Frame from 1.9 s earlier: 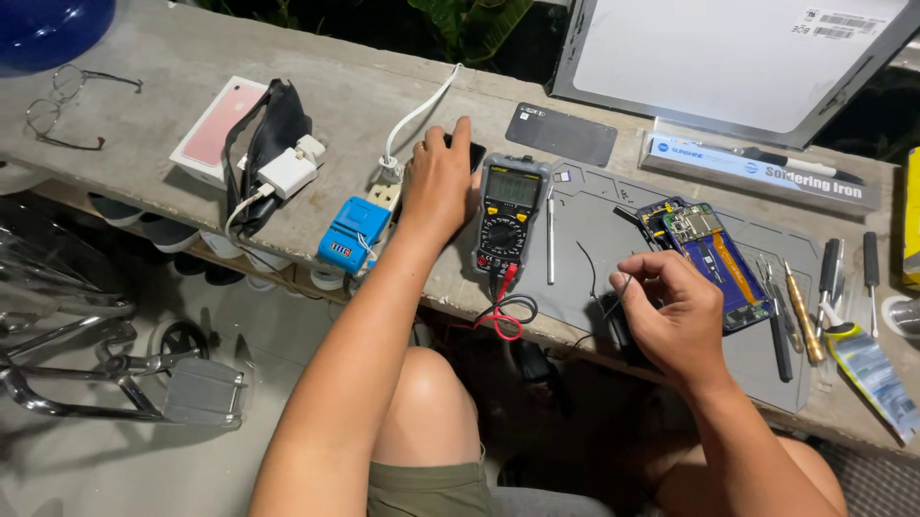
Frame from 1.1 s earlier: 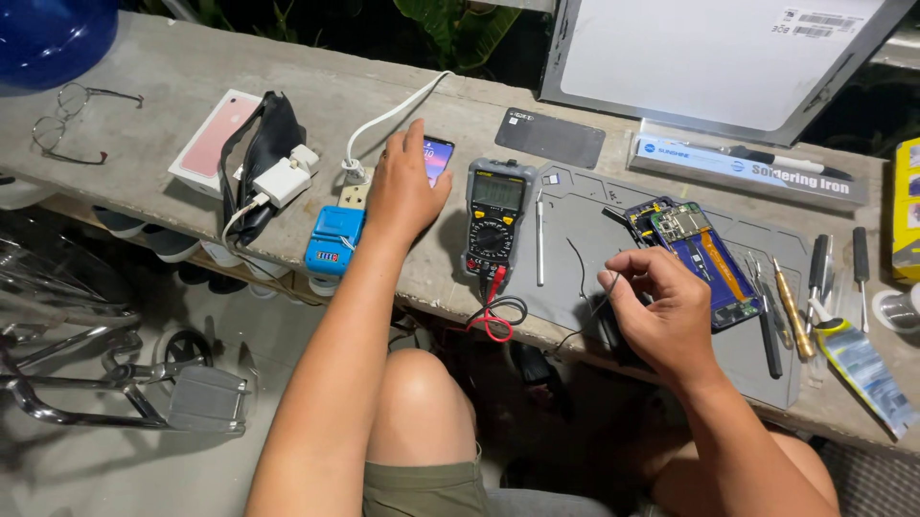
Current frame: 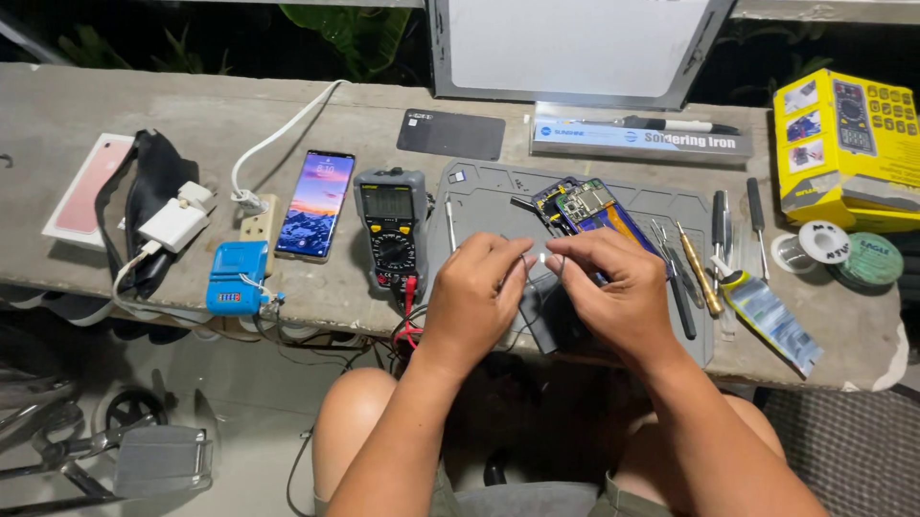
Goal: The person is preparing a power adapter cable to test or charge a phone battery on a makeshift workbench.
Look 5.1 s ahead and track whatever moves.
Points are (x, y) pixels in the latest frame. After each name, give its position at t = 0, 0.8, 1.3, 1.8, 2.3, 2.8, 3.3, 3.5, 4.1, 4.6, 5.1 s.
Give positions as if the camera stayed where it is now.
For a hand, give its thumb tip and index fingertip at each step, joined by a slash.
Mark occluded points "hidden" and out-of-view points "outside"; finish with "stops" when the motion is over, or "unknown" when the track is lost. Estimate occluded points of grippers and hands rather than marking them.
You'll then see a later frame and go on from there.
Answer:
thin black cable: (529, 304) (502, 283) (514, 291) (511, 293) (514, 296) (515, 297) (512, 296) (512, 292) (505, 293) (509, 294) (499, 308)
left hand: (531, 262)/(538, 245) (494, 243)/(493, 235) (527, 253)/(524, 247) (521, 252)/(519, 249) (525, 253)/(523, 252) (525, 259)/(523, 255) (520, 254)/(520, 252) (519, 251)/(519, 250) (510, 247)/(510, 246) (504, 246)/(501, 243) (500, 265)/(512, 262)
right hand: (553, 256)/(547, 245) (530, 253)/(523, 244) (536, 249)/(532, 251) (536, 256)/(528, 254) (541, 253)/(534, 253) (535, 253)/(531, 252) (532, 254)/(527, 252) (533, 254)/(530, 248) (537, 247)/(531, 245) (552, 251)/(540, 249) (546, 285)/(539, 284)

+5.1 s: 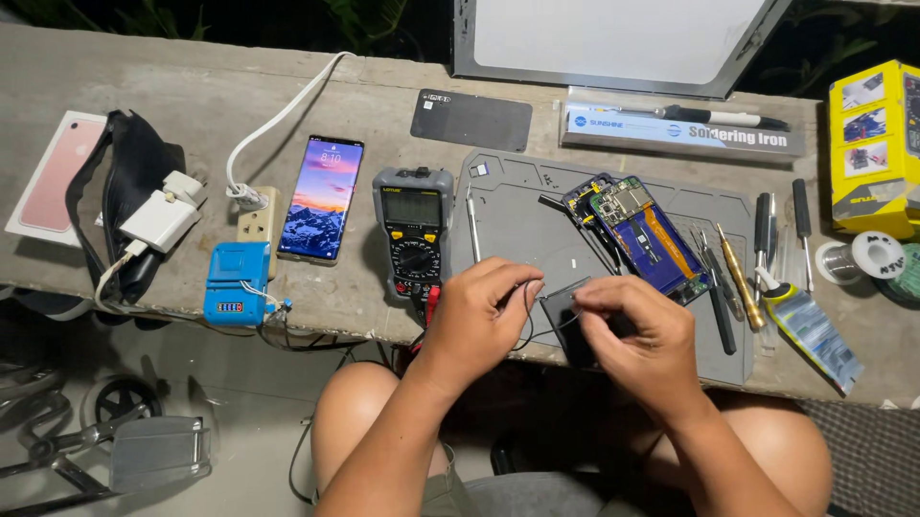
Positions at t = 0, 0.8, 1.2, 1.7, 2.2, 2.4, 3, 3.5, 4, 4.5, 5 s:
left hand: (532, 281)/(545, 278) (513, 301)/(523, 298) (519, 300)/(528, 299) (523, 300)/(533, 300) (519, 309)/(531, 308) (521, 305)/(529, 302) (533, 301)/(540, 297) (532, 306)/(537, 300) (523, 301)/(531, 296) (530, 302)/(531, 296) (523, 300)/(533, 289)
right hand: (582, 303)/(575, 304) (558, 317)/(552, 320) (558, 313)/(554, 320) (556, 314)/(556, 323) (558, 309)/(556, 318) (558, 311)/(556, 320) (556, 310)/(559, 320) (550, 308)/(548, 319) (550, 303)/(552, 314) stops

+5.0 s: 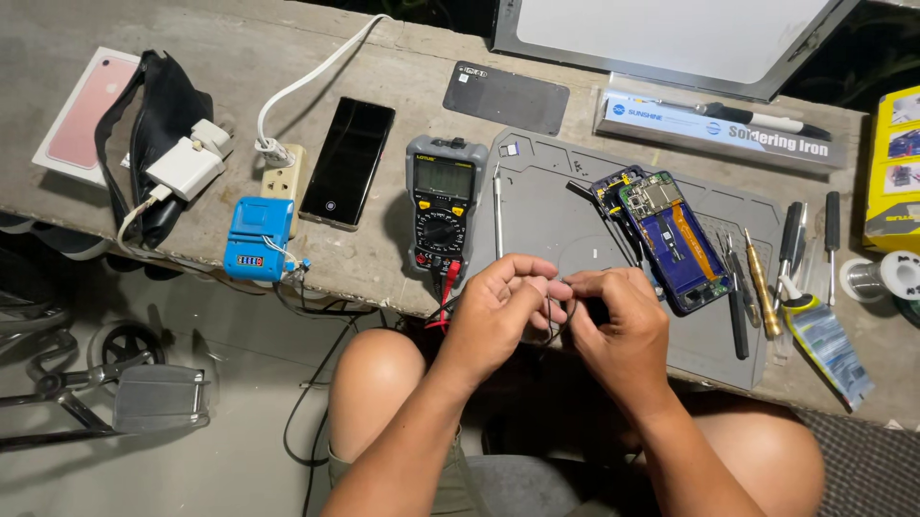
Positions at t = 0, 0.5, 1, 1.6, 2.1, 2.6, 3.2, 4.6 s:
right hand: (570, 288)/(573, 296) (571, 286)/(571, 296) (573, 284)/(572, 297) (574, 287)/(572, 298) (585, 296)/(568, 296) (582, 301)/(566, 300) (585, 295)/(588, 271) (574, 292)/(575, 293)

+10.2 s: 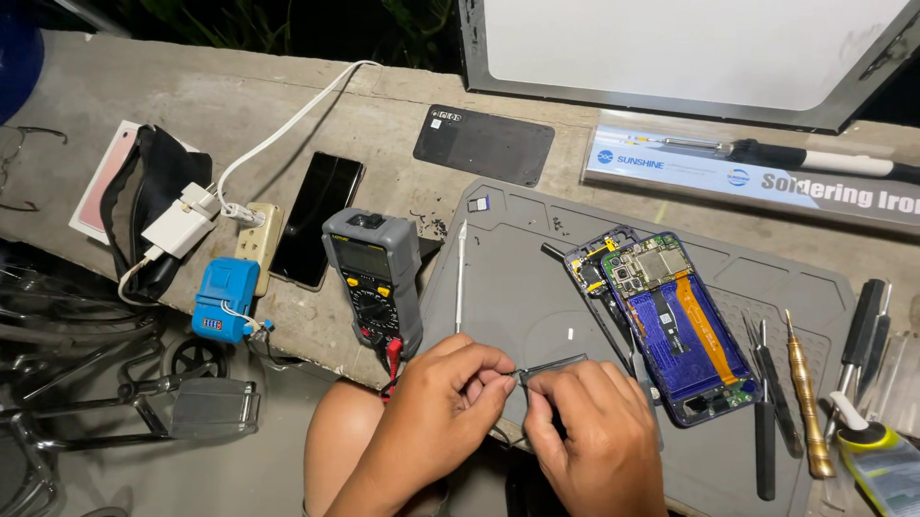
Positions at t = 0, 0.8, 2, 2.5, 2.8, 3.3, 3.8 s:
flat black phone battery: (558, 391) (556, 398) (551, 413) (550, 414) (549, 412) (553, 417) (557, 414)
left hand: (505, 380)/(512, 374) (500, 379)/(508, 372) (497, 381)/(509, 381) (499, 382)/(511, 380) (498, 384)/(512, 379) (483, 393)/(510, 383) (482, 393)/(510, 379)

